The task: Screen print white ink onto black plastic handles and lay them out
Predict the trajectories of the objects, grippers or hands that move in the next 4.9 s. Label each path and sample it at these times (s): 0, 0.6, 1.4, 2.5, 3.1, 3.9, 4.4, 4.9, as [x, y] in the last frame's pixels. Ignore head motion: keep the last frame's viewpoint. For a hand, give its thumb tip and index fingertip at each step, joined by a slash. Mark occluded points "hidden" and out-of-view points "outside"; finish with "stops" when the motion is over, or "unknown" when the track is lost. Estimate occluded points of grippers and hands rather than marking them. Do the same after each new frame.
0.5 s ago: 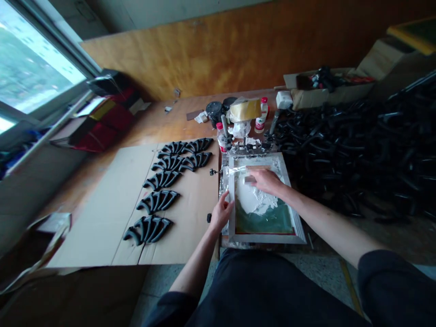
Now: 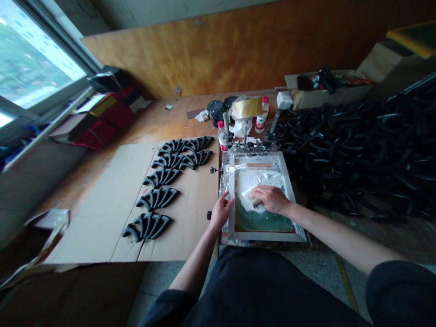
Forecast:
aluminium screen printing frame: [262, 195] [276, 177] [264, 152] [265, 196] [263, 195] [271, 190] [284, 149] [284, 149]
ink-covered squeegee block: [251, 199] [258, 143] [258, 143] [258, 143] [258, 205] [252, 138] stops
black plastic handle: hidden hidden [312, 188] hidden hidden hidden [248, 194] [194, 196]
left hand: [233, 199]/[229, 192] [212, 165]/[226, 166] [212, 189]/[210, 196] [231, 195]/[230, 189] [233, 201]/[230, 193] [224, 180]/[229, 180] [247, 192]/[254, 199] [203, 197]/[201, 202]
right hand: [262, 199]/[253, 200] [298, 143]/[292, 143] [309, 180]/[311, 186] unknown

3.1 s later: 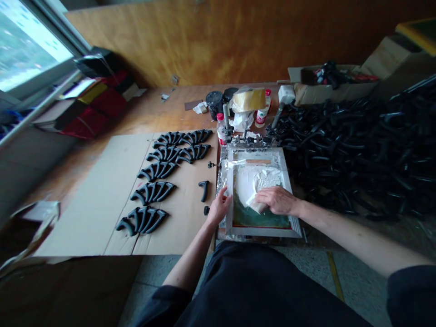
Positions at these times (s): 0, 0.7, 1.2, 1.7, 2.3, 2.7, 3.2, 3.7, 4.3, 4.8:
aluminium screen printing frame: [261, 192] [271, 187] [288, 145] [288, 145] [289, 148] [262, 193] [261, 192] [261, 193] [294, 147] [282, 145]
ink-covered squeegee block: [257, 203] [253, 132] [253, 132] [253, 132] [253, 132] [253, 132] [257, 202] [251, 175] [252, 131] [252, 131]
black plastic handle: hidden hidden [247, 190] [190, 191] [195, 191] stops
black plastic handle: hidden hidden hidden hidden [252, 192] hidden hidden hidden [253, 191] [198, 190]
left hand: [231, 196]/[227, 188] [222, 176]/[228, 176] [246, 189]/[252, 195] [200, 192]/[198, 197] [211, 147]/[227, 153] [231, 195]/[227, 187] [231, 197]/[227, 189] [231, 195]/[226, 185] [212, 152]/[226, 150] [204, 192]/[205, 197]
right hand: [264, 200]/[257, 203] [282, 143]/[279, 137] [251, 195]/[252, 195] [315, 204]/[303, 203] [257, 195]/[249, 191] [272, 164]/[274, 150] [261, 200]/[258, 203] [252, 180]/[246, 170] [261, 187]/[266, 186] [294, 184]/[293, 185]

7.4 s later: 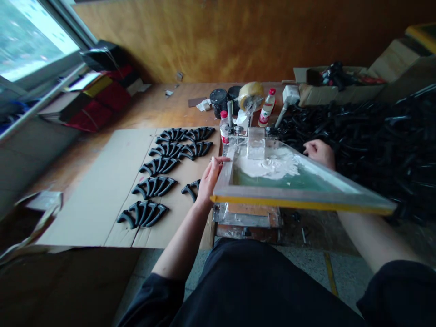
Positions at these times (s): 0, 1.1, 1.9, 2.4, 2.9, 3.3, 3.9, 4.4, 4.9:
aluminium screen printing frame: [278, 174] [294, 140] [300, 140] [268, 193] [261, 191] [262, 191] [291, 160] [291, 147] [291, 147]
ink-covered squeegee block: [256, 144] [256, 144] [256, 144] [256, 144] [252, 194] [251, 199] [257, 131] stops
black plastic handle: hidden [306, 186] [252, 190] hidden hidden hidden [254, 190] [234, 196] [178, 204]
left hand: [215, 158]/[229, 161] [191, 195]/[190, 206] [220, 136]/[230, 148] [226, 182]/[229, 178] [232, 193]/[229, 186] [231, 193]/[229, 186] [216, 151]/[229, 151] [239, 197]/[243, 204] [186, 203]/[190, 211]
right hand: [303, 144]/[298, 147] [304, 192]/[308, 185] [255, 191]/[262, 191] unknown

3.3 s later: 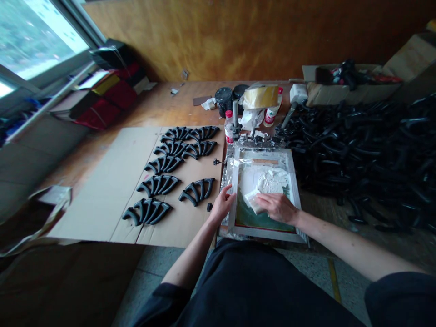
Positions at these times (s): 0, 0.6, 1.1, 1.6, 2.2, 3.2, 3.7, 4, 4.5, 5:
aluminium screen printing frame: [266, 192] [297, 162] [297, 149] stops
ink-covered squeegee block: [255, 202] [263, 132] [263, 132] [263, 132] [263, 132] [263, 132] [263, 132] [263, 132] [263, 132] hidden
black plastic handle: [211, 185] [211, 185] [211, 185] [211, 185] [210, 185] [210, 167] [210, 164] [206, 163] [203, 161] [202, 159]
black plastic handle: [203, 187] [203, 187] [203, 187] [203, 187] [202, 187] [200, 166] [202, 164] [199, 164] [197, 162] [197, 161]
black plastic handle: [196, 190] [196, 190] [196, 190] [196, 190] [194, 189] [192, 166] stops
black plastic handle: [188, 195] [188, 195] [188, 195] [188, 195] [187, 193] [184, 168] stops
black plastic handle: hidden [259, 193] [239, 198] [182, 203] [180, 202] [178, 173] [178, 171] stops
black plastic handle: hidden hidden hidden [308, 190] [255, 192] [254, 192] [258, 188] stops
left hand: [235, 194]/[233, 187] [221, 152]/[234, 153] [243, 199]/[247, 206] [190, 202]/[193, 210] [210, 195]/[200, 190] [205, 180]/[202, 173] [204, 175]/[197, 167] [199, 178]/[191, 173] [195, 177]/[188, 171] [188, 186]/[189, 178]
right hand: [262, 201]/[255, 202] [298, 158]/[297, 161] [257, 199]/[255, 200] [316, 193]/[310, 189] [260, 193]/[252, 191] [257, 193]/[251, 189] [221, 188]/[215, 185] [204, 177]/[206, 171] [204, 176]/[206, 169] [199, 201]/[197, 193]

